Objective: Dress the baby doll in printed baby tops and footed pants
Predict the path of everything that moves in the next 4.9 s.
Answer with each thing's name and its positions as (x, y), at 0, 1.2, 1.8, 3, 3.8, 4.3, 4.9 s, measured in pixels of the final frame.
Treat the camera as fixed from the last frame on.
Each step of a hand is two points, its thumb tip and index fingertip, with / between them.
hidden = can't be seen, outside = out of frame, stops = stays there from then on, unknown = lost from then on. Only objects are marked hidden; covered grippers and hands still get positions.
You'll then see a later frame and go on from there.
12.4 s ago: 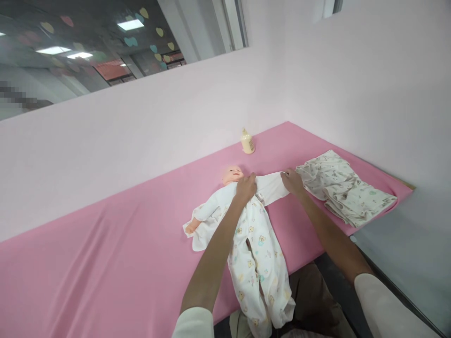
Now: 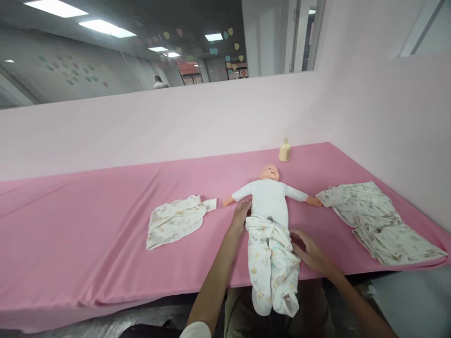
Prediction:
white baby pants with yellow print: (273, 263) (279, 271) (279, 279) (279, 299) (280, 312) (279, 330) (270, 226)
left hand: (252, 201)/(252, 201) (268, 295)/(255, 255) (271, 295)/(257, 260) (274, 295)/(268, 288) (266, 300)/(261, 315) (263, 337)/(261, 316) (215, 201)/(232, 197)
right hand: (292, 242)/(286, 234) (290, 239)/(290, 242) (296, 257)/(294, 260) (281, 295)/(287, 292) (292, 303)/(291, 306) (289, 324)/(292, 326) (322, 229)/(290, 194)

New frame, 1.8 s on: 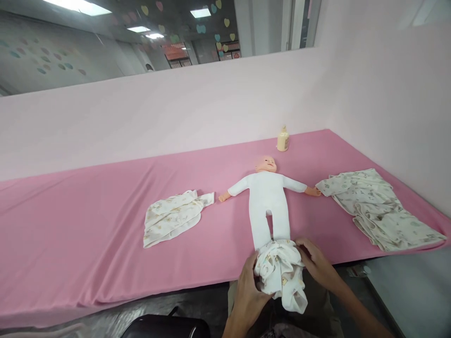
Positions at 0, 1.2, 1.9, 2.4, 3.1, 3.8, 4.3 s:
white baby pants with yellow print: (280, 270) (280, 291) (281, 303) (281, 321) (268, 251) hidden (266, 255)
left hand: (273, 285)/(257, 253) (275, 287)/(269, 280) (268, 291)/(263, 305) (265, 330)/(263, 309) (206, 201)/(227, 194) (232, 131)/(243, 130) (260, 154)/(256, 153)
right hand: (297, 249)/(294, 252) (283, 287)/(288, 283) (294, 293)/(292, 296) (291, 313)/(294, 315) (330, 228)/(292, 190) (302, 124)/(307, 130) (265, 187)/(257, 152)

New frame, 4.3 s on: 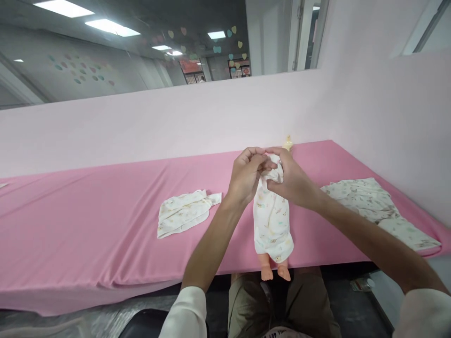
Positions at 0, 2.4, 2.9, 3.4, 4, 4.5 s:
white baby top with yellow print: (185, 212) hidden (192, 194) stops
white baby pants with yellow print: (273, 211) (206, 234) (205, 234) (201, 234) (195, 235) (195, 235)
white baby top with green print: (361, 198) (361, 198) (361, 198) (356, 194) (339, 158) (304, 202)
right hand: (271, 180)/(265, 153) (202, 237)/(203, 230) (211, 234)/(211, 229) (351, 203)/(352, 191) (348, 155)/(344, 157) (300, 174)/(295, 181)

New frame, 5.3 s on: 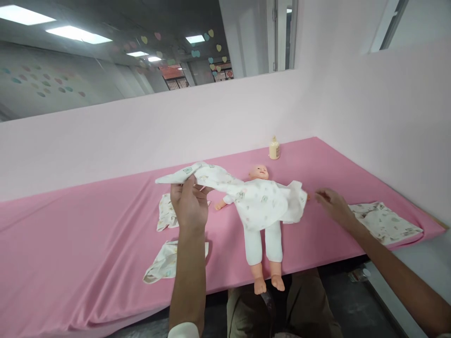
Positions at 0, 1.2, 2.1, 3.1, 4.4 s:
white baby top with green print: (254, 198) (265, 221) (244, 236) (244, 196) (225, 221)
left hand: (196, 174)/(193, 172) (225, 208)/(221, 203) (229, 222)/(229, 229) (190, 189)/(199, 183) (181, 197)/(186, 195)
right hand: (315, 193)/(314, 195) (245, 244)/(236, 247) (254, 209)/(252, 213) (282, 159)/(279, 161) (269, 188)/(273, 197)

